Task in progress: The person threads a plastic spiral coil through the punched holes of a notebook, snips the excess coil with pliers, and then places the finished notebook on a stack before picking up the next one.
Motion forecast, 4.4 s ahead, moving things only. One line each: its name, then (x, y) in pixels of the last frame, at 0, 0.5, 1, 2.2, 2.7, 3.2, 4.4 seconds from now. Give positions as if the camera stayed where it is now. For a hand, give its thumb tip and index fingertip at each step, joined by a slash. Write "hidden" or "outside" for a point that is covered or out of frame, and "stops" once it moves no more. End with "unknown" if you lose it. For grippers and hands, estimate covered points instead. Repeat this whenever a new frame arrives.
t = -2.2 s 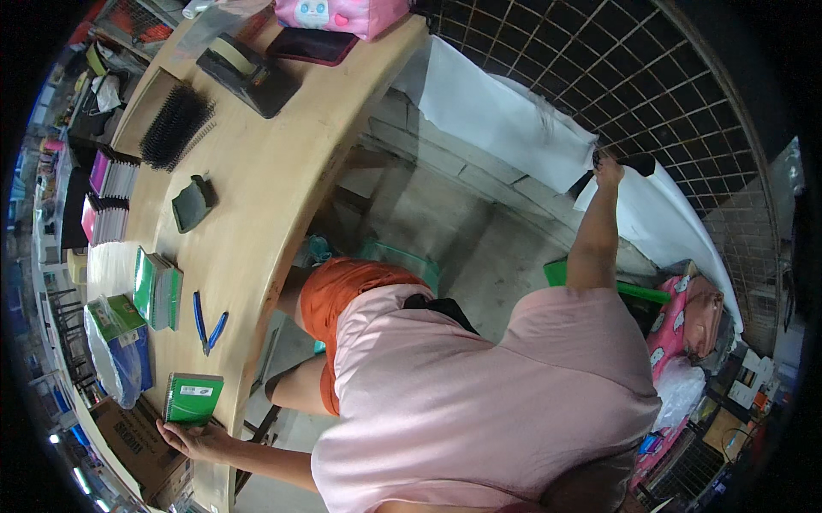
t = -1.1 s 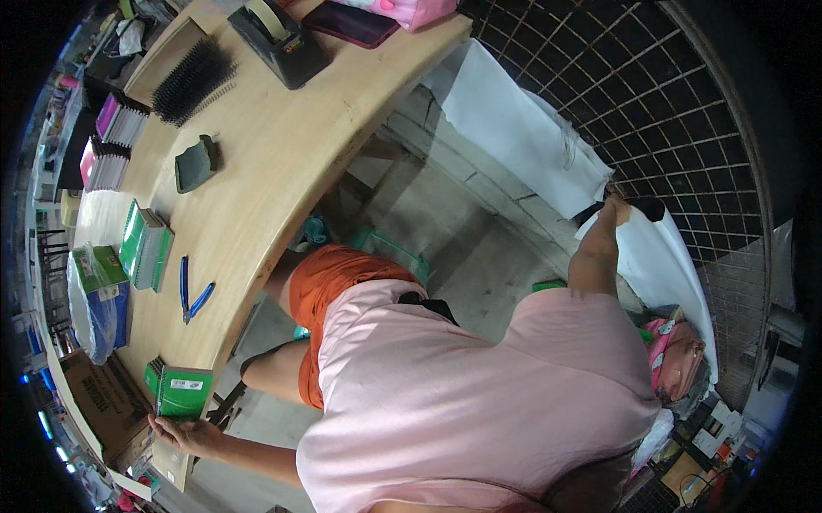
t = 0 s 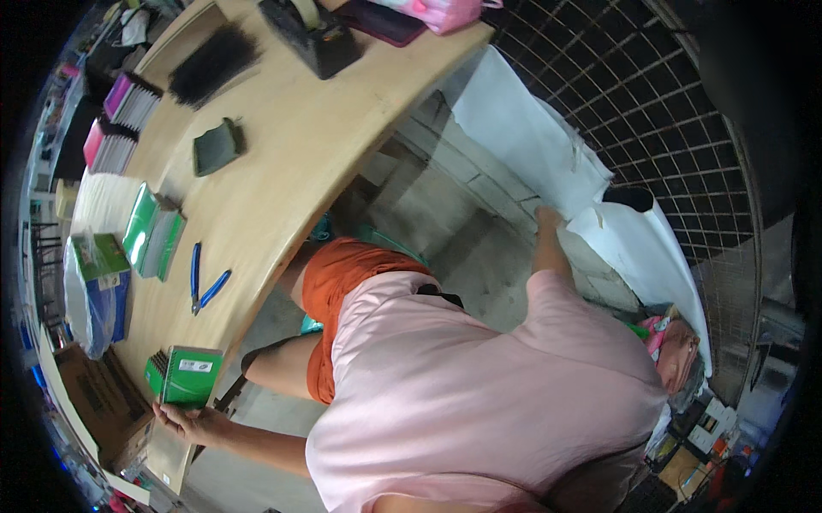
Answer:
green spiral notebook: (191, 376) (198, 349) (194, 373) (202, 368) (220, 369) stops
blue-handled pliers: (203, 286) (203, 286) (203, 286) (180, 274) (164, 353) stops
left hand: (171, 405)/(158, 401) (172, 367)/(163, 364) (175, 382)/(154, 395) (180, 381)/(166, 385) (193, 378)/(171, 367) (193, 372)/(175, 361) (193, 373)/(177, 368)
right hand: (542, 209)/(561, 215) (223, 318)/(205, 313) (181, 376)/(169, 370) (205, 279)/(177, 266) (178, 347)/(153, 346) (179, 342)/(157, 342) (175, 343)/(154, 351)

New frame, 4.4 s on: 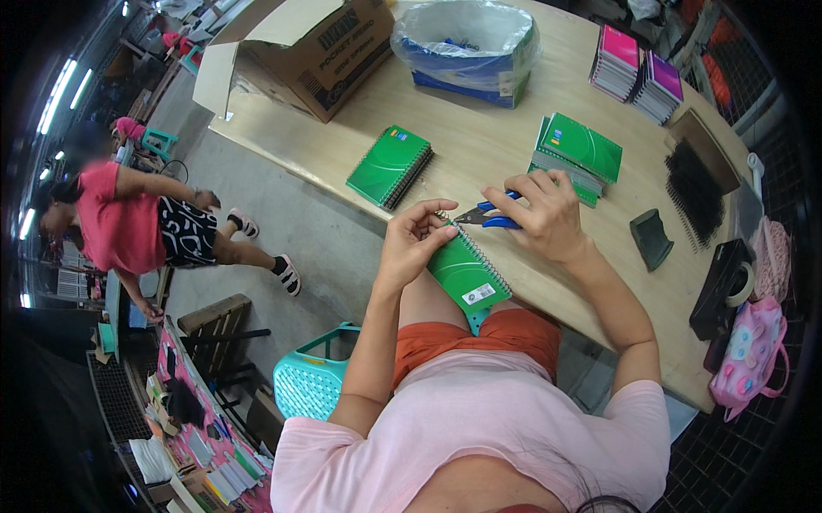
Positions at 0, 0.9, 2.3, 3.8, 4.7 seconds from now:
green spiral notebook: (465, 269) (508, 58) (384, 150) (389, 161) (389, 161)
green spiral notebook: (582, 147) (582, 147) (582, 147) (570, 139) (526, 219)
blue-handled pliers: (489, 213) (573, 198) (570, 200) (632, 250) (632, 250)
left hand: (456, 231)/(453, 203) (490, 14)/outside (364, 131)/(367, 116) (546, 118)/(532, 116) (481, 215)/(503, 188)
right hand: (497, 218)/(488, 189) (570, 208)/(549, 195) (522, 217)/(525, 186) (639, 250)/(642, 248) (638, 227)/(634, 208)

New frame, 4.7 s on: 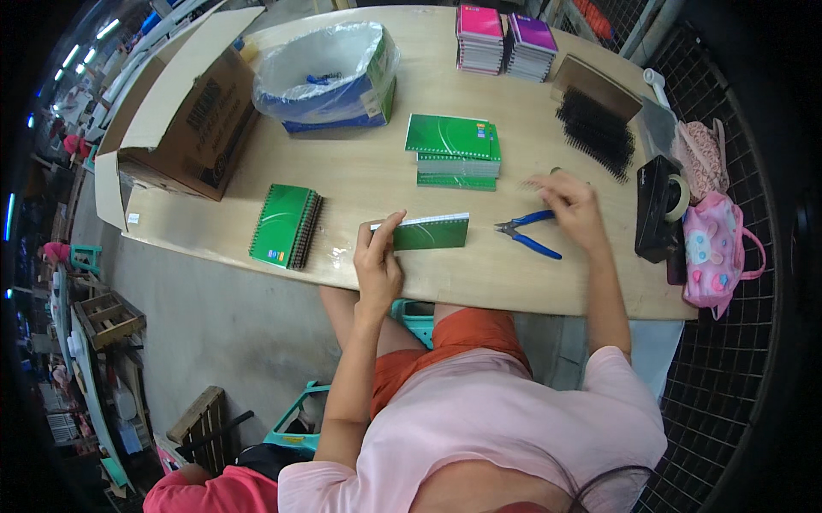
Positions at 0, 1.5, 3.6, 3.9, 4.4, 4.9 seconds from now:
green spiral notebook: (426, 232) (433, 242) (423, 246) (423, 251) (422, 255) (430, 251)
dark green curved rubber pad: (560, 180) (560, 180) (456, 226) (435, 234) (424, 233) (413, 218)
black plastic spiral coil: hidden (486, 233) (480, 255) (467, 260) (451, 264) (445, 248)
left hand: (385, 242)/(395, 209) (415, 238)/(412, 230) (428, 247)/(392, 229) (428, 248)/(393, 231) (395, 241)/(379, 219) (399, 238)/(381, 218)
right hand: (545, 191)/(533, 175) (469, 241)/(472, 230) (457, 237)/(445, 223) (445, 235)/(438, 221) (433, 229)/(428, 218) (420, 213)/(426, 216)

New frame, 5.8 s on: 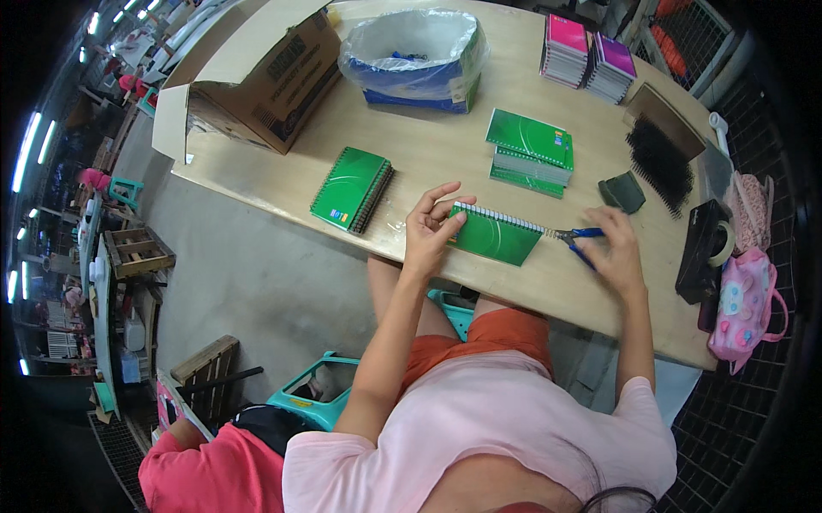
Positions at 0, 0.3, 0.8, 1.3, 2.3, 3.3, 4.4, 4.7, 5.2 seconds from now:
green spiral notebook: (496, 235) (495, 235) (493, 251) (491, 249) (485, 255) (477, 272) (479, 274) (482, 267) (498, 123)
blue-handled pliers: (579, 241) (594, 232) (490, 211) (502, 217) (519, 240) (521, 206) (504, 215) (508, 226) (618, 181)
black plastic spiral coil: (506, 219) (504, 217) (503, 232) (494, 226) (492, 227) (489, 258) (492, 254) (493, 249) hidden
left hand: (466, 217)/(456, 183) (465, 217)/(453, 187) (467, 226)/(452, 194) (467, 228)/(443, 192) (484, 223)/(470, 190) (465, 239)/(474, 204) (469, 236)/(469, 201) (469, 232)/(465, 199) (462, 77)/(454, 60)
right hand: (590, 244)/(597, 209) (587, 247)/(597, 216) (507, 220)/(494, 197) (511, 232)/(506, 202) (495, 258)/(506, 226) (526, 214)/(520, 189) (513, 214)/(499, 187) (506, 238)/(498, 209) (606, 188)/(602, 163)

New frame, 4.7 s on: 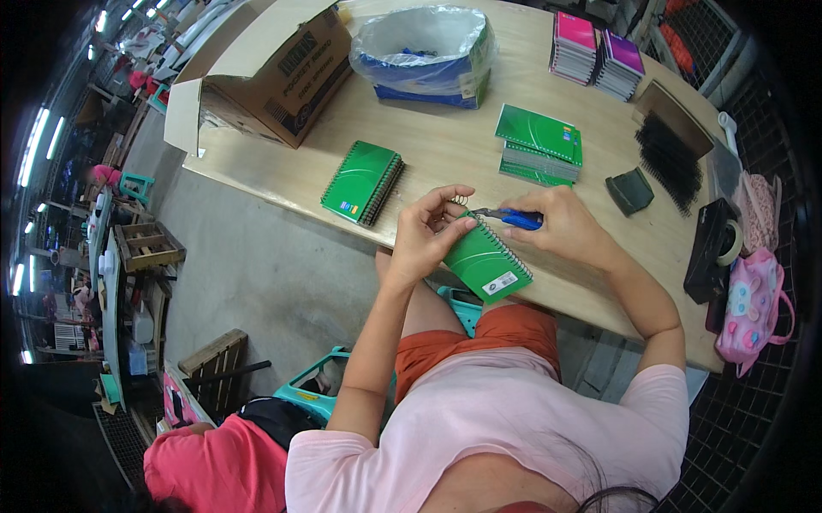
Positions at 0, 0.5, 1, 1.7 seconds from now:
green spiral notebook: (487, 259) (502, 117) (473, 30) (351, 139)
blue-handled pliers: (511, 217) (624, 174) (634, 185) (608, 195)
black plastic spiral coil: (498, 241) hidden hidden (354, 133)
left hand: (474, 225)/(470, 192) (465, 72)/(458, 56) (423, 24)/(402, 15) (334, 185)/(328, 159)
right hand: (511, 230)/(503, 202) (610, 181)/(606, 157) (631, 174)/(613, 154) (604, 193)/(592, 173)

